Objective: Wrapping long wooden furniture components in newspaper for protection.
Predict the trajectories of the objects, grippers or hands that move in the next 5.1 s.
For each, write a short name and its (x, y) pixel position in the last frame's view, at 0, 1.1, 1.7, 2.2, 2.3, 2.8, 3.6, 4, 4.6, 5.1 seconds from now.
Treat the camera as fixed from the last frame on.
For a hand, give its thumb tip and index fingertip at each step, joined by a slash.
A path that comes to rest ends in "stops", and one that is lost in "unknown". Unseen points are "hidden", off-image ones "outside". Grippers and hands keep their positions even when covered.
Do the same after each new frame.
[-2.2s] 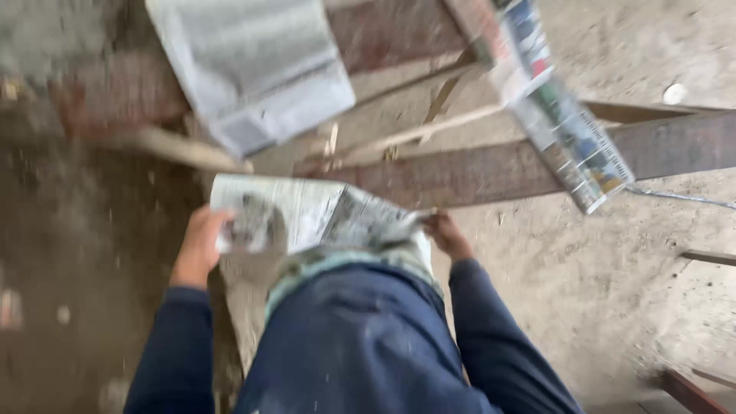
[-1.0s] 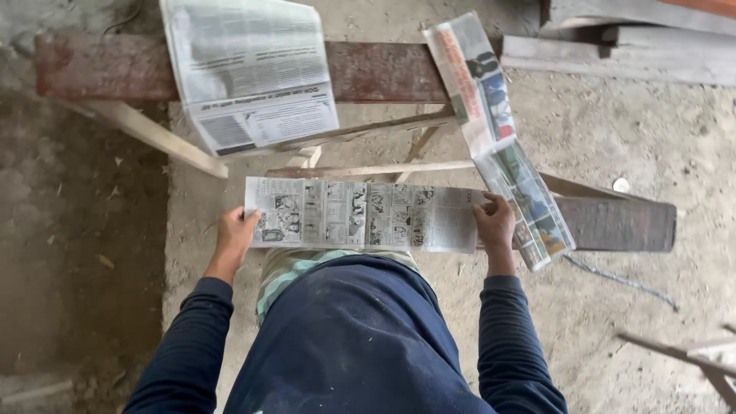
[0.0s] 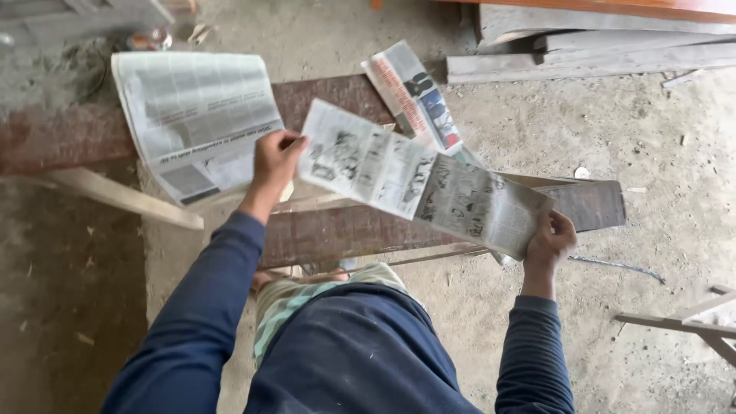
folded newspaper strip with comics: (423, 184) (446, 158) (426, 146) stops
Business section newspaper sheet: (201, 121) (201, 121) (198, 119) (167, 129) (172, 119) (172, 123) (120, 194) (151, 191) outside outside
newspaper sheet with photos and yellow stripe: hidden hidden hidden (13, 85) (28, 110) outside outside stops
left hand: (307, 141)/(305, 144) (244, 173)/(231, 160) (148, 155)/(130, 159) (104, 148)/(105, 158) (87, 143)/(89, 153) outside (103, 131)/(161, 146) (119, 156)/(136, 162) (37, 149)/(42, 119) (29, 124)/(50, 100)
right hand: (539, 212)/(544, 210) (529, 227)/(539, 227) (280, 142)/(298, 138) (253, 140)/(263, 148) (253, 136)/(260, 144) (236, 111)/(247, 121) (113, 230)/(105, 212) (163, 288)/(199, 224) (5, 186)/(40, 82) (31, 156)/(98, 79)

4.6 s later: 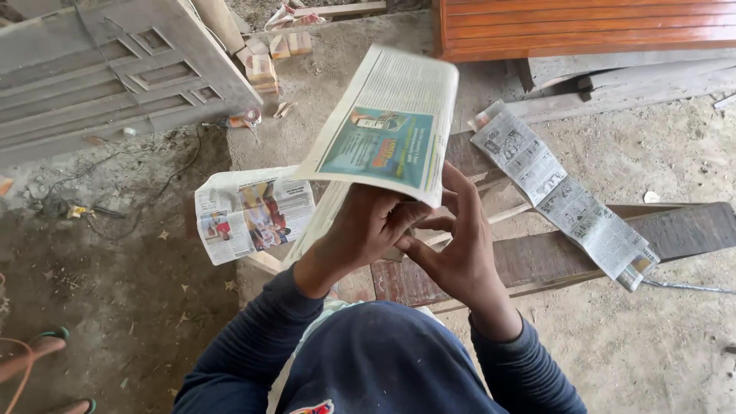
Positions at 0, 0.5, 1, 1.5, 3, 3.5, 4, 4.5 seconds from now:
Business section newspaper sheet: (379, 132) (393, 139) (450, 123) (483, 123) (493, 249) (507, 269) (510, 259) (502, 253)
newspaper sheet with maroon and green advert: hidden hidden hidden hidden (362, 178) (292, 217) (287, 219) (273, 211)
left hand: (426, 208)/(427, 187) (435, 191)/(437, 174) (454, 187)/(465, 164) (471, 187)/(480, 171) (307, 149)/(304, 152) (231, 193)/(229, 190) (223, 195)/(225, 194) (199, 199)/(184, 203)
right hand: (395, 236)/(440, 163) (418, 213)/(444, 157) (443, 207)/(496, 159) (482, 210)/(537, 172) (631, 275)/(627, 263) (643, 308)/(645, 311) (640, 293)/(643, 303) (641, 278)/(638, 284)

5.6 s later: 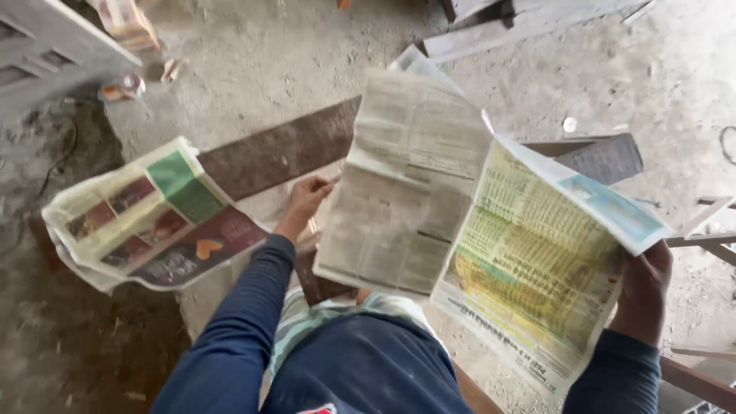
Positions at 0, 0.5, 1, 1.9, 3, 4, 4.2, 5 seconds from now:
Business section newspaper sheet: (474, 207) (479, 195) (408, 182) (383, 202) (396, 236) (400, 236) (399, 230) (392, 194)
left hand: (335, 185)/(334, 184) (347, 182)/(344, 190) (262, 237)/(264, 235) (240, 247)/(245, 247) (272, 264)/(254, 234) (238, 259)/(225, 239) (219, 258)/(202, 238) (210, 284)/(203, 290)
right hand: (626, 244)/(629, 228) (608, 205)/(612, 202) (536, 158)/(542, 162) (517, 177)/(514, 174) (513, 187)/(515, 177) (534, 173)/(532, 153) (545, 162)/(543, 150) (558, 157)/(563, 169)

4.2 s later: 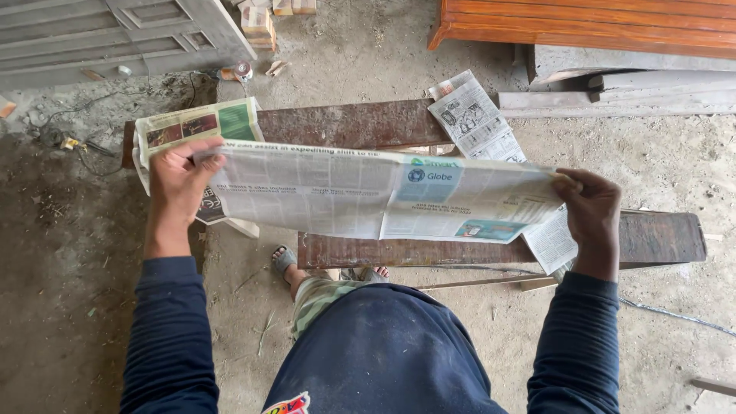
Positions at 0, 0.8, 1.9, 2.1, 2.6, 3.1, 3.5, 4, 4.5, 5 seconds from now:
Business section newspaper sheet: (389, 195) (391, 158) (386, 214) (387, 214) (388, 216) (387, 217) (389, 216) (393, 223) (376, 223) (372, 231)
left hand: (226, 157)/(220, 138) (213, 181)/(205, 182) (359, 274)/(374, 253) (366, 275)/(381, 255) (327, 274)/(334, 254) (366, 286)/(378, 258) (309, 292)/(312, 263) (279, 256)/(279, 255) (255, 270)/(249, 262) (250, 278)/(252, 271)
right hand: (559, 182)/(561, 171) (574, 179)/(577, 192) (401, 271)/(402, 236) (396, 277)/(392, 244) (419, 276)/(419, 244) (418, 284)/(408, 251) (478, 276)/(473, 244) (481, 254)/(509, 235) (472, 267)/(481, 247) (478, 274)/(481, 260)

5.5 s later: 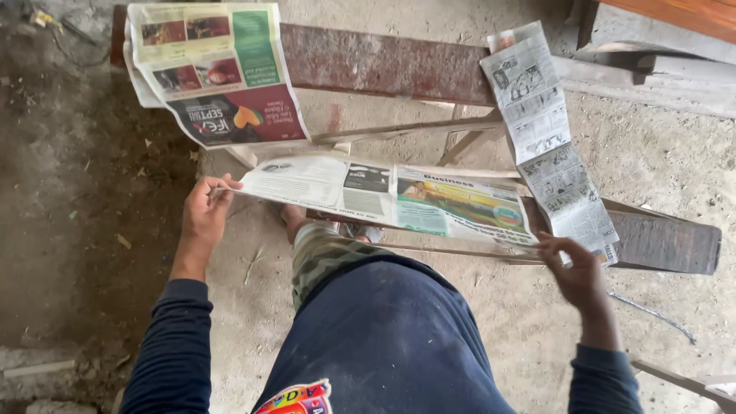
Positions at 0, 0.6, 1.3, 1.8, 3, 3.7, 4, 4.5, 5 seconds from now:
Business section newspaper sheet: (391, 195) (429, 181) (405, 192) (406, 204) (422, 196) (415, 203) (417, 204) (448, 174) (418, 212)
left hand: (231, 186)/(228, 185) (292, 140)/(279, 107) (287, 157)/(287, 143) (288, 173)/(282, 160) (284, 180)/(286, 182) (284, 196)/(284, 203) (285, 199)/(286, 205) (267, 146)/(258, 153) (298, 191)/(295, 172)
right hand: (543, 250)/(546, 254) (573, 199)/(585, 188) (525, 225)/(525, 223) (522, 228)/(531, 217) (544, 239)/(538, 243) (544, 223)/(541, 234) (542, 224)/(541, 234) (626, 204)/(614, 215) (534, 233)/(536, 225)

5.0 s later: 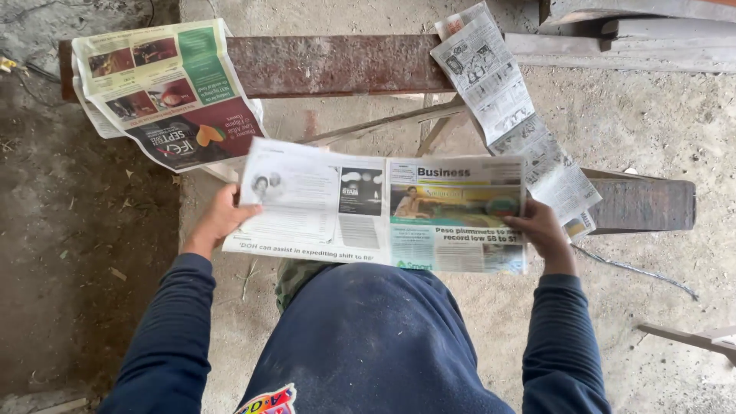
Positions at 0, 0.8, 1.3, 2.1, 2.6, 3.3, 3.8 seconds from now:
Business section newspaper sheet: (385, 210) (388, 201) (396, 201) (395, 206) (393, 215) (399, 209) (401, 207)
left hand: (262, 208)/(257, 189) (249, 224)/(258, 212) (264, 222)/(256, 223) (273, 239)/(273, 230) (267, 234)/(272, 224) (266, 227)/(270, 224) (272, 214)/(271, 216)
right hand: (504, 215)/(506, 207) (514, 233)/(512, 228) (520, 211)/(517, 214) (526, 204)/(521, 213) (513, 235)/(514, 228) (523, 229)/(519, 232) (527, 213)/(527, 216)

